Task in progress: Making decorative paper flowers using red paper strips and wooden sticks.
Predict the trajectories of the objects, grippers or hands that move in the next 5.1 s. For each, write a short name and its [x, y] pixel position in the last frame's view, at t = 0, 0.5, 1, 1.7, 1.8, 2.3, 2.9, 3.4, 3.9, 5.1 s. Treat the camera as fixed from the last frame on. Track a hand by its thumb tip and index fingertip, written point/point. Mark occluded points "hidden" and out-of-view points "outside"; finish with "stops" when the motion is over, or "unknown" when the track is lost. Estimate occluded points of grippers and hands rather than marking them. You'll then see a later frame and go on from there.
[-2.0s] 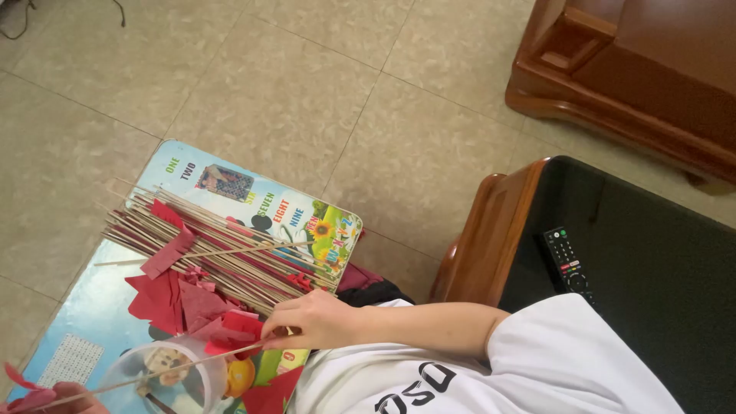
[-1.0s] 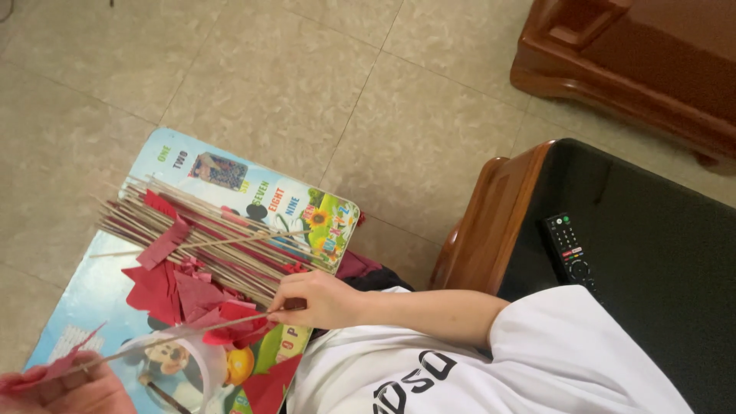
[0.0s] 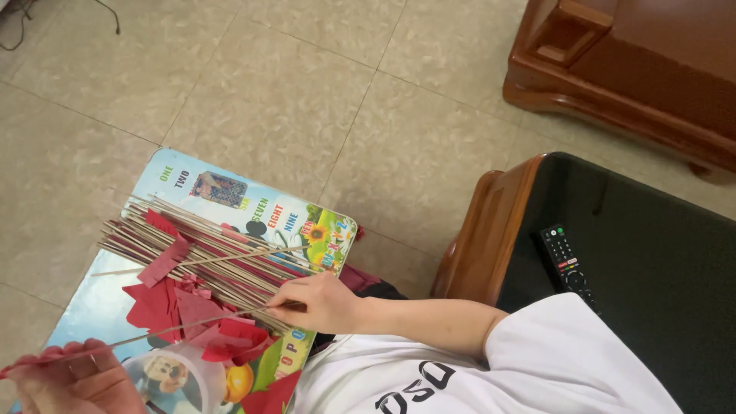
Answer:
wooden stick wrapped with red fringed paper: [121, 343] [123, 348] [114, 353] [77, 355] [58, 357] [73, 406] outside outside outside outside
left hand: [20, 380]/[48, 366] [21, 377]/[45, 367] [21, 380]/[50, 371] [11, 381]/[34, 370] [12, 370]/[34, 359] outside outside outside outside outside
right hand: [275, 316]/[274, 309] [276, 325]/[273, 319] [277, 328]/[274, 323] [273, 332]/[268, 326] [277, 327]/[272, 321] [260, 360]/[254, 350] [180, 346]/[144, 349] [108, 358]/[73, 375] [137, 349]/[119, 349] [167, 349]/[141, 372]

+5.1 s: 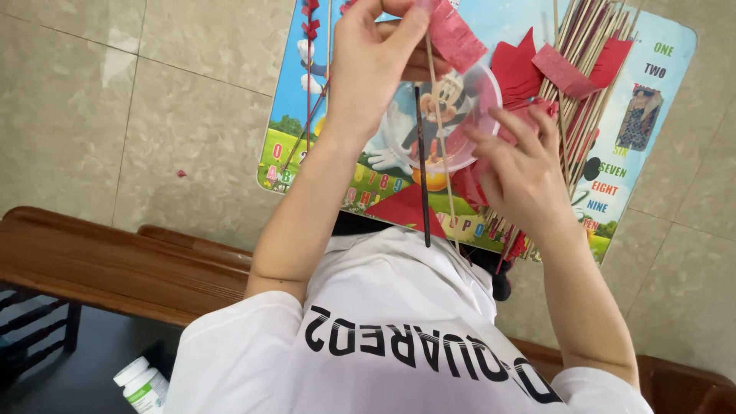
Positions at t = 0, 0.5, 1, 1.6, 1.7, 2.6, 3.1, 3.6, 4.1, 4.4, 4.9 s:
wooden stick wrapped with red fringed paper: [434, 78] [446, 54] [472, 59] [481, 77] [483, 78] [481, 82] [478, 77] [464, 75] [287, 22] [267, 47] [314, 72]
left hand: [421, 7]/[418, 18] outside [462, 19]/[476, 14] [490, 36]/[502, 38] [489, 43]/[503, 46] [488, 50]/[500, 47] [479, 43]/[493, 39] [460, 38]/[478, 30] outside outside [316, 60]/[307, 41]
right hand: [492, 159]/[481, 149] [471, 179]/[496, 153] [493, 178]/[497, 174] [482, 179]/[478, 174] [485, 176]/[474, 172] [480, 178]/[477, 173] [470, 183]/[469, 177] [481, 177]/[471, 173] [496, 186]/[482, 171] [495, 188]/[486, 175] [548, 151]/[560, 140]

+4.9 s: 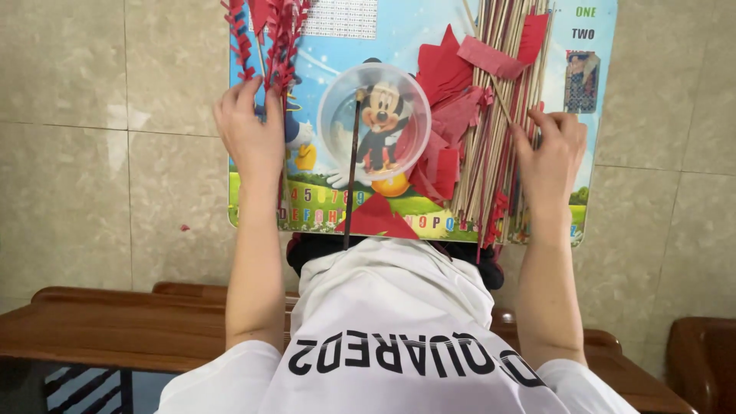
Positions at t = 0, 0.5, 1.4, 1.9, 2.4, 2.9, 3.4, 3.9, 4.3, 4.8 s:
thin wooden stick: [497, 92] [497, 92] [576, 93] [660, 89] [668, 123] [614, 148] [438, 104] [383, 106] [402, 135] [449, 138]
red fringed paper strip: [490, 59] [504, 68] [649, 38] [592, 125] [565, 130] [495, 123] [100, 66] [181, 76] [196, 71] [264, 33]
left hand: [271, 93]/[259, 78] [482, 66]/[477, 54] [502, 48]/[508, 30] [511, 166]/[518, 151] [502, 179]/[521, 151] [472, 131]/[478, 113] [120, 67]/[108, 44] [209, 73]/[202, 56] [218, 64]/[219, 53] [286, 40]/[285, 21]
right hand: [520, 130]/[530, 117] [520, 134]/[528, 127] [524, 120]/[531, 118] [534, 134]/[513, 124] [538, 136]/[531, 124] [511, 137]/[522, 122] [506, 133]/[514, 112] [463, 122]/[460, 121] [488, 145]/[488, 134] [503, 178]/[500, 167]

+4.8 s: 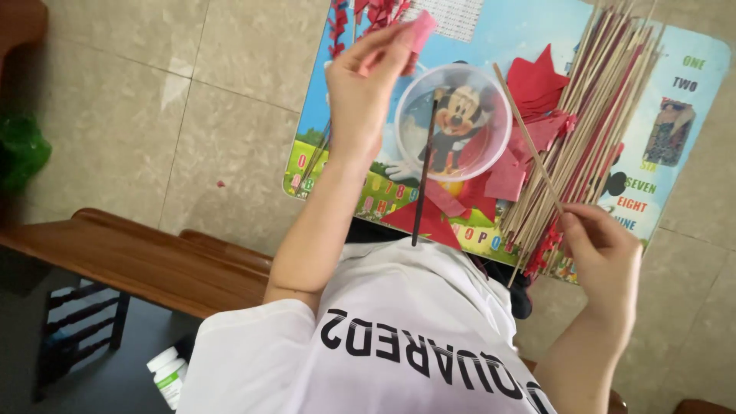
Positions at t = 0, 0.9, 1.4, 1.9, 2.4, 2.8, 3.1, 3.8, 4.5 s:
thin wooden stick: [541, 167] [537, 180] [541, 183] [530, 174] [536, 170] [531, 168] [528, 172] [525, 163] [525, 162]
red fringed paper strip: [419, 31] [540, 74] [557, 75] [570, 96] [567, 88] [565, 90] [566, 99] [567, 75] [567, 105]
left hand: [404, 41]/[406, 24] [513, 87]/[529, 60] [522, 65]/[533, 49] [536, 55]/[548, 42] [546, 58]/[551, 45] [539, 59]/[551, 42] [543, 68]/[553, 63] [533, 62]/[540, 50] [549, 89]/[562, 80]
right hand: [566, 218]/[564, 207] [546, 224]/[545, 215] [537, 220]/[548, 213] [524, 219]/[527, 214] [531, 211]/[540, 209] [526, 216]/[528, 211] [522, 222]/[519, 218] [515, 218]/[501, 214] [516, 221]/[500, 218]

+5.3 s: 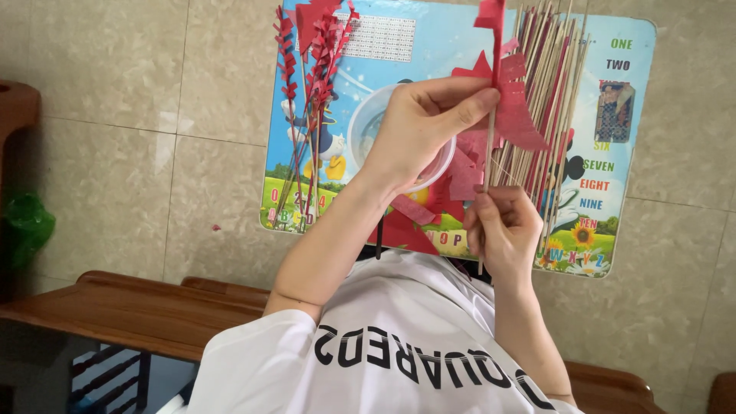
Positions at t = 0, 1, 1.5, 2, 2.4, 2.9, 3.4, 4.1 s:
thin wooden stick: [491, 132] [489, 133] [473, 119] [472, 118] [486, 117] [477, 105] [480, 111] [412, 108]
red fringed paper strip: [512, 98] [501, 92] [477, 66] [473, 51] [495, 50] [480, 31] [481, 41] [394, 63]
left hand: [482, 101]/[494, 85] [483, 97]/[495, 85] [462, 111]/[480, 108] [469, 108]/[478, 105] [476, 116]/[497, 118] [472, 107]/[482, 99] [469, 122]/[483, 108] [404, 99]/[408, 88]
right hand: [484, 196]/[482, 196] [485, 197]/[473, 196] [483, 196]/[469, 201] [476, 192]/[459, 195] [488, 192]/[471, 201] [480, 189]/[469, 196] [486, 181]/[474, 192] [464, 146]/[453, 135]

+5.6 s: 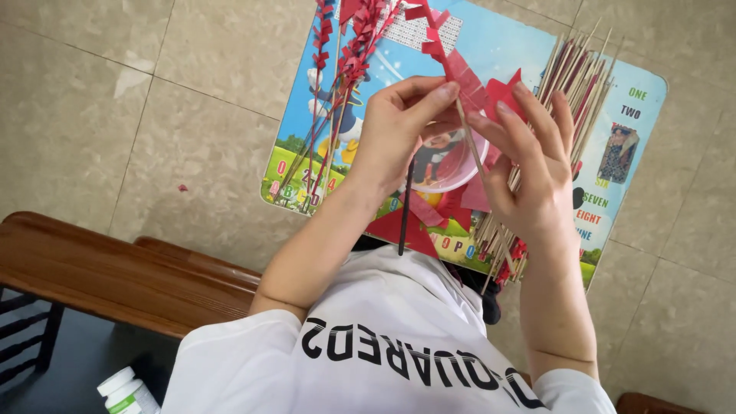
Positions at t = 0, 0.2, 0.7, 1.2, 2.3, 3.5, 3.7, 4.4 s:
thin wooden stick: [459, 106] [452, 102] [457, 99] [482, 108] [495, 119] [452, 92] [451, 90] [450, 97]
red fringed paper strip: [446, 55] [445, 58] [440, 52] [472, 47] [509, 56] [476, 36] [479, 30] [450, 21]
left hand: [448, 88]/[455, 89] [441, 85]/[449, 82] [439, 76]/[449, 70] [474, 104]/[487, 101] [491, 125]/[499, 115] [458, 78]/[462, 67] [457, 80]/[459, 65] [442, 67]/[463, 59]
right hand: [504, 154]/[500, 109] [517, 157]/[510, 114] [478, 157]/[482, 148] [489, 160]/[487, 150] [482, 184]/[458, 186] [544, 168]/[554, 164] [585, 177]/[609, 157] [446, 193]/[438, 186]

